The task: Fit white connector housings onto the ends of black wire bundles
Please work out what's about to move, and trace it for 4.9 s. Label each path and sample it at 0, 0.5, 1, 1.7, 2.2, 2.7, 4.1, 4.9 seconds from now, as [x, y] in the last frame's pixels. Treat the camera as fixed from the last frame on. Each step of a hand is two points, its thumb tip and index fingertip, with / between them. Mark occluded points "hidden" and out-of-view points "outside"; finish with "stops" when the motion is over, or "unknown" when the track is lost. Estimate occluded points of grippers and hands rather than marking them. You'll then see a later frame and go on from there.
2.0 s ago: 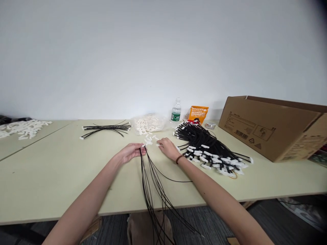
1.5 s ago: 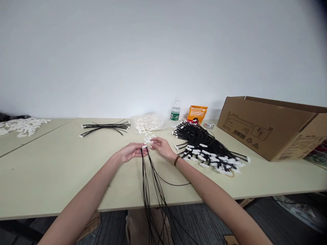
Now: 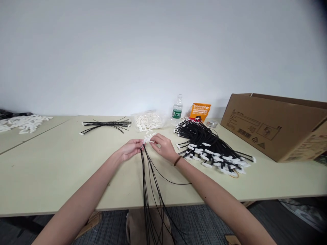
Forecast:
left hand: [146, 143]/[146, 143] [148, 143]/[147, 144] [149, 143]/[147, 144] [149, 143]/[149, 143] [149, 141]/[148, 142] [148, 141]/[147, 142] [152, 143]/[151, 144] [153, 142]/[152, 144]
right hand: [151, 143]/[149, 142] [149, 146]/[148, 146] [148, 146]/[147, 147] [149, 139]/[147, 138] [159, 128]/[153, 130] unknown

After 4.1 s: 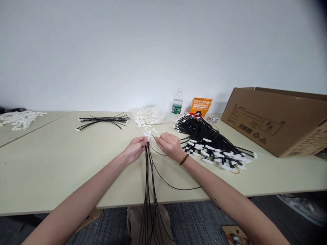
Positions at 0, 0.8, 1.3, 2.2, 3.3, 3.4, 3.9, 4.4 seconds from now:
right hand: [157, 140]/[157, 144] [157, 140]/[158, 143] [156, 140]/[151, 137] [156, 140]/[153, 140] [150, 149]/[147, 150] [151, 149]/[147, 149] [170, 122]/[169, 125] [183, 118]/[183, 117]

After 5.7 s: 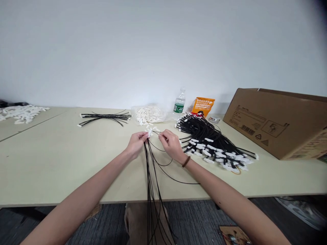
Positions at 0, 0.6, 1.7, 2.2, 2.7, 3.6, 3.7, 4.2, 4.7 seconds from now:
right hand: [160, 135]/[159, 140] [159, 138]/[160, 142] [159, 137]/[163, 143] [160, 136]/[159, 135] [156, 145]/[151, 146] [154, 146]/[150, 145] [154, 145]/[150, 145] [160, 132]/[156, 133] [184, 118]/[181, 119]

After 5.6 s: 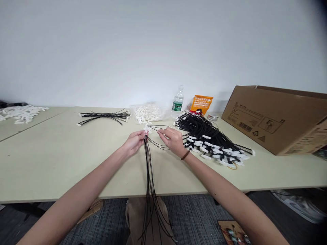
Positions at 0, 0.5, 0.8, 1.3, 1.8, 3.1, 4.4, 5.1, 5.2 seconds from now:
left hand: [147, 134]/[149, 133] [147, 134]/[149, 133] [147, 134]/[148, 133] [150, 134]/[149, 134] [153, 137]/[152, 139] [152, 135]/[151, 137] [151, 134]/[150, 135] stops
right hand: [159, 134]/[157, 134] [159, 134]/[157, 134] [159, 134]/[157, 135] [159, 133]/[159, 137] [157, 136]/[156, 139] [154, 139]/[151, 137] [187, 114]/[185, 112] [159, 131]/[161, 136] [159, 131]/[161, 136]

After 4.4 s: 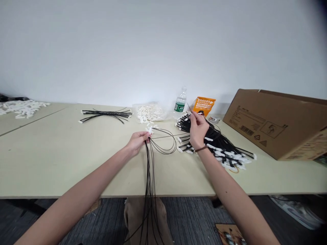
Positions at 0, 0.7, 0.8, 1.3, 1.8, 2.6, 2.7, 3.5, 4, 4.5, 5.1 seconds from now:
white connector housing: [150, 130] [153, 128] [152, 128] [153, 129] [153, 132] [153, 133] [154, 134] [148, 127] [148, 127] [148, 128] [141, 126]
left hand: [154, 134]/[153, 135] [155, 134]/[155, 133] [155, 134]/[155, 133] [156, 133]/[155, 134] [156, 135]/[155, 138] [157, 137]/[155, 140] [157, 137]/[155, 140] [151, 132]/[150, 132] [151, 133]/[152, 132] [150, 133]/[151, 132] [144, 131]/[144, 130]
right hand: [191, 115]/[189, 113] [163, 131]/[164, 136] [163, 131]/[164, 136] [162, 131]/[164, 137] [161, 133]/[161, 135] [160, 136]/[161, 139] [160, 136]/[161, 139] [153, 146]/[149, 144] [156, 143]/[150, 141] [154, 143]/[150, 143] [191, 114]/[189, 114]

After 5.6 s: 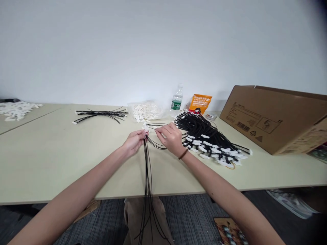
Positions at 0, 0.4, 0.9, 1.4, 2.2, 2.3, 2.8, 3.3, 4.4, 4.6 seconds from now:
white connector housing: [145, 127] [147, 127] [147, 127] [148, 131] [149, 133] [149, 133] [143, 129] [143, 129] [146, 127] [146, 127]
left hand: [148, 132]/[149, 132] [149, 133]/[150, 133] [151, 133]/[150, 134] [152, 135]/[151, 137] [153, 137]/[151, 140] [153, 137]/[151, 139] [148, 132]/[147, 133] stops
right hand: [156, 132]/[155, 132] [157, 131]/[156, 132] [158, 131]/[156, 131] [156, 133]/[155, 134] [155, 135]/[150, 134] [155, 134]/[150, 133] [146, 145]/[141, 146] [188, 110]/[188, 109] [156, 130]/[158, 136] [157, 130]/[158, 136]

